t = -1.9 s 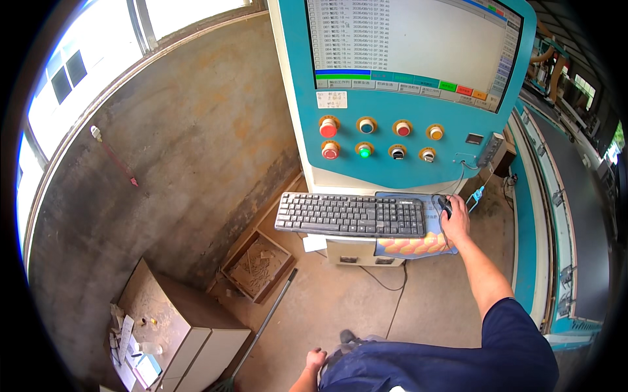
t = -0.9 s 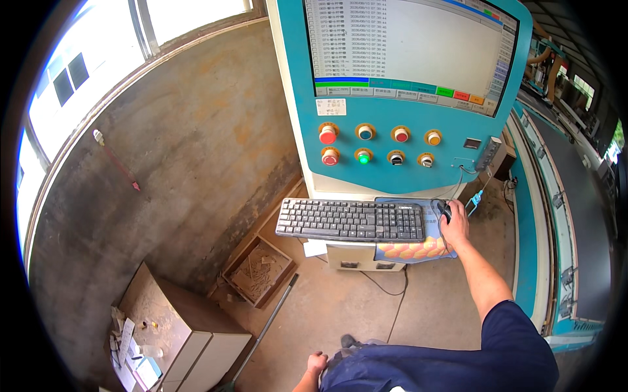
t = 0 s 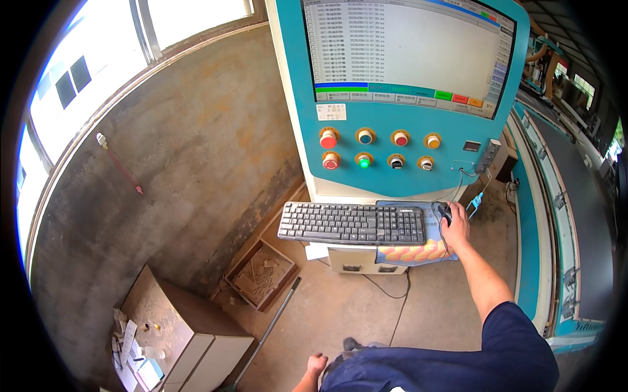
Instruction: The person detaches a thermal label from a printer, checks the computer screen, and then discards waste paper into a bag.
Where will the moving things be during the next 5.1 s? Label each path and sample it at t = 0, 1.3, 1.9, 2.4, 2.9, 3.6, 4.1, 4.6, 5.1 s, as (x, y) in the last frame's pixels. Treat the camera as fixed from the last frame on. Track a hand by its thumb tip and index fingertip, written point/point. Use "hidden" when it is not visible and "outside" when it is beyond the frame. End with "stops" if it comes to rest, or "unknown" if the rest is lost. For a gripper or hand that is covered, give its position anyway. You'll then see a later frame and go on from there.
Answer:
right hand: (446, 220)/(451, 203) (445, 220)/(450, 205) (445, 220)/(451, 205) (446, 219)/(451, 205) (445, 220)/(450, 206) (445, 220)/(449, 205) (446, 220)/(449, 203) (449, 208)/(453, 191) (446, 204)/(450, 188)

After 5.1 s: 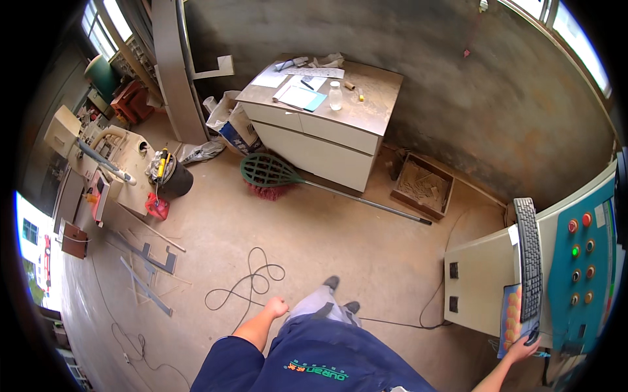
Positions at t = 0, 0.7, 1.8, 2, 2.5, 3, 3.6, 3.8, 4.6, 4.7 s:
long label strip with black patches: hidden hidden (220, 122) (220, 122) (228, 129) (210, 102) (179, 76) (180, 75) (194, 75) (199, 77)
left hand: (287, 307)/(285, 301) (269, 284)/(269, 279) (198, 194)/(199, 195) (208, 152)/(210, 152) (225, 134)/(227, 133) (206, 109)/(212, 104) (173, 86)/(175, 72) (174, 88)/(178, 72) (197, 45)/(206, 47) (196, 41)/(205, 42)
right hand: (529, 338)/(540, 337) (349, 284)/(353, 274) (233, 153)/(236, 152) (245, 162)/(249, 162) (187, 182)/(195, 186) (199, 153)/(206, 154) (194, 79)/(188, 84) (193, 75)/(190, 77) (209, 143)/(211, 145) (227, 179)/(231, 182)

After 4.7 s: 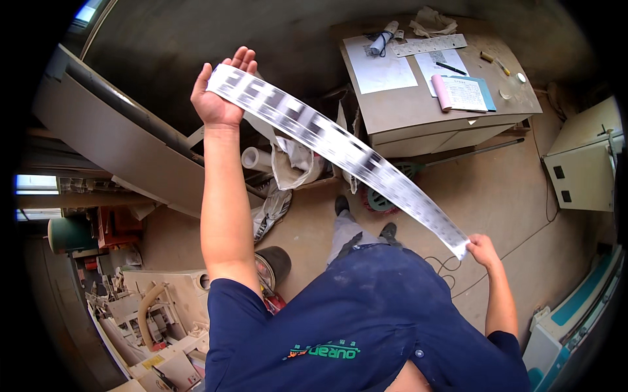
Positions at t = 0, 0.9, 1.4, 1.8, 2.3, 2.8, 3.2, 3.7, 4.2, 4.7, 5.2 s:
long label strip with black patches: (339, 147) (367, 140) (342, 125) (354, 120) (379, 105) (386, 120) (361, 117) (358, 183) (350, 198) (360, 215) (373, 236)
crumpled white waste paper: (297, 157) (297, 157) (297, 157) (297, 157) (297, 157) (297, 157) (297, 157) (297, 157) (297, 157) (303, 166) (305, 168)
left hand: (206, 66)/(234, 56) (316, 76)/(353, 69) (249, 30)/(273, 16) (271, 23)/(302, 10) (344, 62)/(390, 46) (364, 100)/(414, 78) (344, 100)/(373, 89) (318, 197)/(318, 200) (318, 184)/(313, 177) (310, 182)/(308, 183) (321, 179)/(316, 177)
right hand: (468, 249)/(467, 246) (403, 186)/(401, 185) (446, 253)/(449, 249) (460, 272)/(463, 270) (430, 202)/(435, 182) (408, 195)/(416, 158) (399, 204)/(398, 201) (412, 234)/(412, 233) (392, 230)/(392, 230) (388, 242)/(389, 246) (393, 263)/(394, 266)

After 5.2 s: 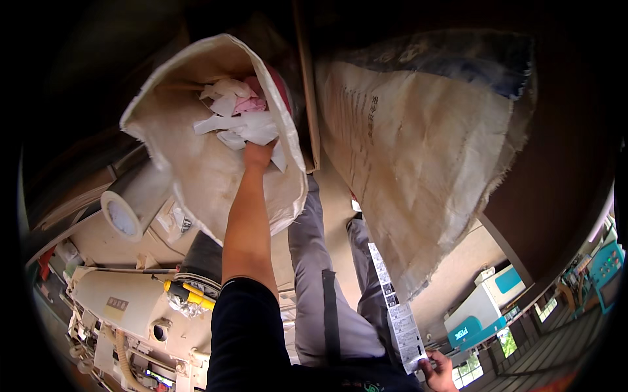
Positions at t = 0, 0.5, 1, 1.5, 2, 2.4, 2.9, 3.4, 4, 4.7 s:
long label strip with black patches: (390, 297) (388, 290) (386, 289) (387, 282) (408, 283) (360, 356) outside hidden hidden hidden
long white printed label strip: hidden hidden hidden (240, 135) (210, 225) hidden hidden hidden hidden outside
left hand: (276, 140)/(264, 131) (270, 133)/(261, 127) (269, 142)/(267, 137) (261, 147)/(258, 145) (198, 263)/(199, 263) unknown
right hand: (424, 362)/(424, 362) (420, 356)/(419, 358) (417, 355)/(415, 356) (416, 351)/(415, 350) (418, 363)/(420, 356) outside unknown

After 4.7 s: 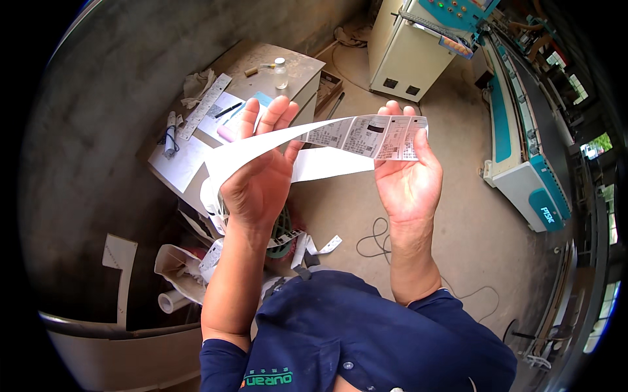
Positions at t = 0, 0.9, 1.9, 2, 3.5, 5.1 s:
long label strip with black patches: (348, 135) (340, 170) (295, 261) stops
long white printed label strip: (319, 164) (388, 164) (245, 171) (246, 174) (218, 164) (249, 253)
left hand: (264, 148)/(260, 97) (190, 155)/(185, 150) (217, 126)/(222, 118) (215, 127)/(219, 119) (105, 111)/(125, 96) (169, 263)/(171, 258)
right hand: (426, 130)/(410, 109) (458, 203)/(448, 194) (266, 180)/(265, 182) (265, 181)/(267, 185) (361, 240)/(363, 241) (358, 241)/(359, 241)

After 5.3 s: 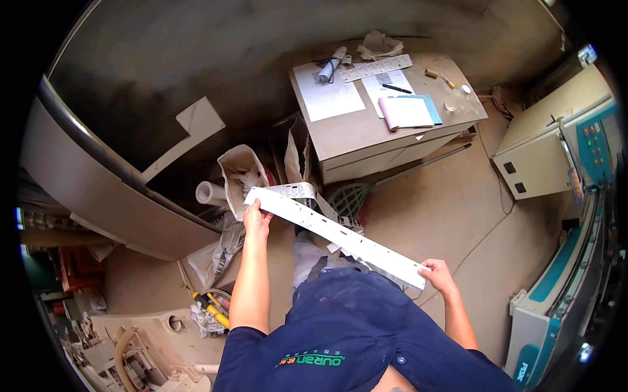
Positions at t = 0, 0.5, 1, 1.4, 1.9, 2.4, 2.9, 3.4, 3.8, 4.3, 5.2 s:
long white printed label strip: (332, 232) (345, 244) (333, 214) (331, 211) (317, 187) (300, 175) (302, 168) (315, 170) (308, 167) (336, 166) (314, 165)
crumpled white waste paper: (247, 180) (247, 180) (247, 180) (247, 180) (247, 180) (247, 180) (253, 182) (260, 204) (260, 199) (272, 201) (269, 198)
left hand: (256, 198)/(261, 196) (283, 223)/(287, 222) (287, 198)/(290, 199) (295, 189)/(301, 189) (323, 212)/(330, 215) (292, 201)/(294, 203) (260, 185)/(244, 181) (277, 212)/(277, 211) (279, 216)/(277, 213) (281, 205)/(263, 200) (288, 208)/(290, 204)
right hand: (418, 271)/(419, 271) (439, 256)/(439, 257) (430, 242)/(432, 245) (414, 233)/(415, 233) (341, 231)/(341, 211) (314, 189)/(314, 184) (321, 164)/(318, 158) (319, 165)/(328, 159) (323, 162)/(320, 158) (335, 163)/(338, 157) (326, 161)/(323, 157)

